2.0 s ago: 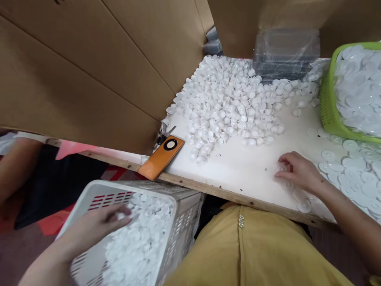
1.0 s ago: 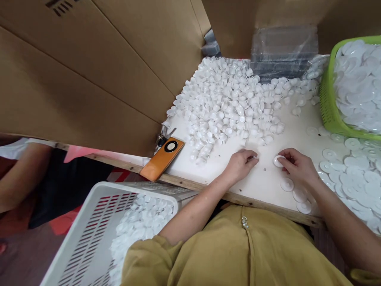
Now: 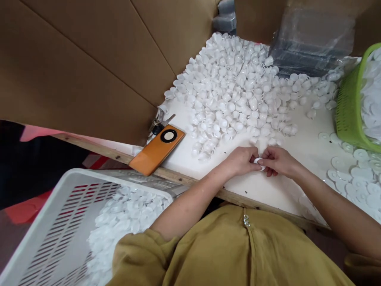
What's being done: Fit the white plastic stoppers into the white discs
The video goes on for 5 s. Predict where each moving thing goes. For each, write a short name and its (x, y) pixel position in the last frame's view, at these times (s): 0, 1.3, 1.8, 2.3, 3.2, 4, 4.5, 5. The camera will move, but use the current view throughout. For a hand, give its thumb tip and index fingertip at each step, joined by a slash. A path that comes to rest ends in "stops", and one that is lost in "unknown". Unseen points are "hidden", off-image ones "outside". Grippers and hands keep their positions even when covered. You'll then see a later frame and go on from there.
white plastic disc: hidden hidden hidden hidden (292, 189) (313, 185) (269, 168) (265, 169)
right hand: (257, 161)/(264, 159) (315, 173)/(323, 159) (316, 188)/(323, 173) (311, 188)/(310, 178) (293, 194)/(291, 185) (310, 186)/(306, 182) (270, 167)/(272, 165) (263, 167)/(270, 167)

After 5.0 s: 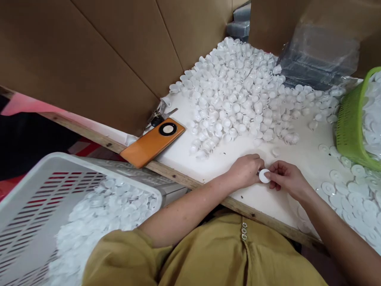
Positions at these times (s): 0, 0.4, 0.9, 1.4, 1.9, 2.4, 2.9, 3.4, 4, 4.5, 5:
white plastic disc: (264, 176) (263, 174) (274, 172) (263, 174) (263, 173) (262, 171) (219, 174) hidden hidden hidden hidden
left hand: (266, 179)/(261, 173) (266, 178)/(260, 174) (261, 181)/(262, 173) (267, 179)/(260, 174) (267, 180)/(263, 171) (265, 180)/(263, 170) (223, 179)/(223, 170) (145, 192)/(151, 180) (226, 117)/(222, 112) (189, 113)/(197, 106) (225, 129)/(221, 118)
right hand: (264, 173)/(269, 174) (262, 173)/(268, 173) (273, 170)/(278, 172) (263, 173)/(269, 173) (261, 174)/(268, 172) (262, 174)/(267, 169) (319, 166)/(312, 160) (320, 176)/(317, 161) (252, 199)/(247, 206) (229, 166)/(227, 166) (306, 154)/(309, 142)

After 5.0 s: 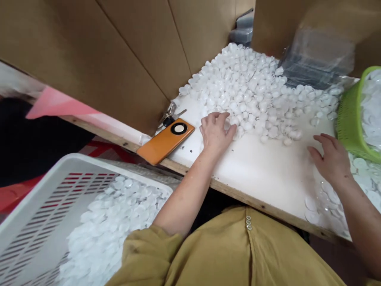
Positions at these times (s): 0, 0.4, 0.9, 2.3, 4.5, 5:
white plastic disc: hidden hidden hidden hidden (289, 178) (324, 173)
left hand: (234, 126)/(229, 116) (243, 136)/(243, 125) (246, 140)/(247, 134) (280, 176)/(282, 170) (201, 194)/(206, 180) (279, 175)/(282, 166)
right hand: (310, 147)/(313, 137) (325, 166)/(325, 156) (323, 173)/(318, 165) (321, 174)/(316, 169) (291, 182)/(284, 175) (318, 175)/(316, 171)

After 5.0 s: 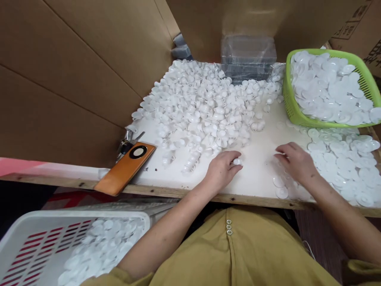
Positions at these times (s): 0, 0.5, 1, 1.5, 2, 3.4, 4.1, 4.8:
white plastic disc: (279, 153) (260, 158) (238, 167) (238, 166) (238, 164) hidden hidden hidden
white plastic disc: hidden hidden hidden hidden hidden hidden (254, 169) (267, 156)
left hand: (240, 168)/(241, 159) (239, 170)/(239, 163) (242, 169)/(237, 166) (242, 169)/(236, 167) (243, 172)/(239, 164) unknown
right hand: (274, 156)/(273, 153) (260, 155)/(260, 157) (236, 166)/(242, 163) (233, 164)/(242, 164) (234, 166)/(241, 162) (292, 155)/(294, 144) (254, 170)/(252, 171) (266, 157)/(264, 156)

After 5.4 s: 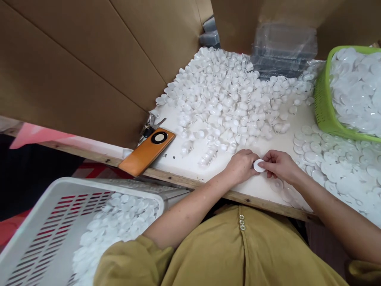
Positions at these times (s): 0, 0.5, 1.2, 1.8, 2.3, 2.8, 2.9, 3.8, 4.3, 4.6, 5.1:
white plastic disc: (259, 165) (259, 164) (143, 201) hidden hidden hidden hidden hidden hidden hidden hidden
white plastic disc: hidden hidden hidden (298, 161) (278, 163) (262, 168) (260, 168) (258, 165) (254, 169) hidden hidden
white plastic stopper: hidden hidden hidden (235, 148) (242, 154) hidden hidden hidden hidden hidden hidden
left hand: (260, 171)/(258, 164) (260, 170)/(256, 163) (152, 205)/(153, 197) (234, 152)/(231, 148) (245, 160)/(245, 152) (263, 173)/(257, 168) (265, 173)/(257, 168) (262, 171)/(256, 165) (253, 173)/(252, 169) (137, 212)/(133, 210) (237, 156)/(239, 149)
right hand: (256, 164)/(263, 164) (254, 165)/(262, 161) (295, 165)/(295, 160) (298, 163)/(295, 162) (280, 162)/(279, 161) (260, 167)/(266, 167) (258, 168)/(264, 167) (255, 167)/(262, 163) (261, 163)/(266, 161) (295, 152)/(298, 146) (290, 150)/(289, 152)

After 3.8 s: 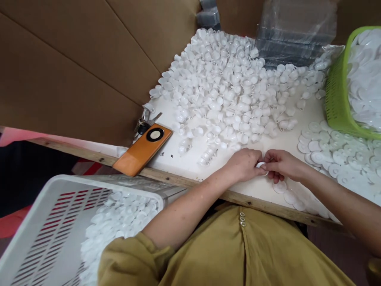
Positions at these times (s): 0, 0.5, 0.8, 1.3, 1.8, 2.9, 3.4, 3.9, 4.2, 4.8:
white plastic disc: hidden hidden hidden (298, 149) (256, 163) (252, 163) (253, 162) (255, 166) (254, 163) (253, 167)
left hand: (265, 173)/(259, 166) (256, 176)/(255, 170) (133, 216)/(130, 213) (239, 156)/(242, 148) (259, 168)/(256, 154) (247, 171)/(253, 158) (252, 169)/(255, 153) (257, 170)/(257, 154) (258, 174)/(256, 155) (253, 173)/(258, 159)
right hand: (258, 168)/(266, 164) (265, 164)/(270, 162) (301, 152)/(305, 146) (297, 151)/(295, 153) (253, 162)/(258, 162) (249, 157)/(257, 162) (249, 159)/(258, 161) (251, 163)/(260, 164) (250, 164)/(260, 162) (256, 154)/(264, 156)

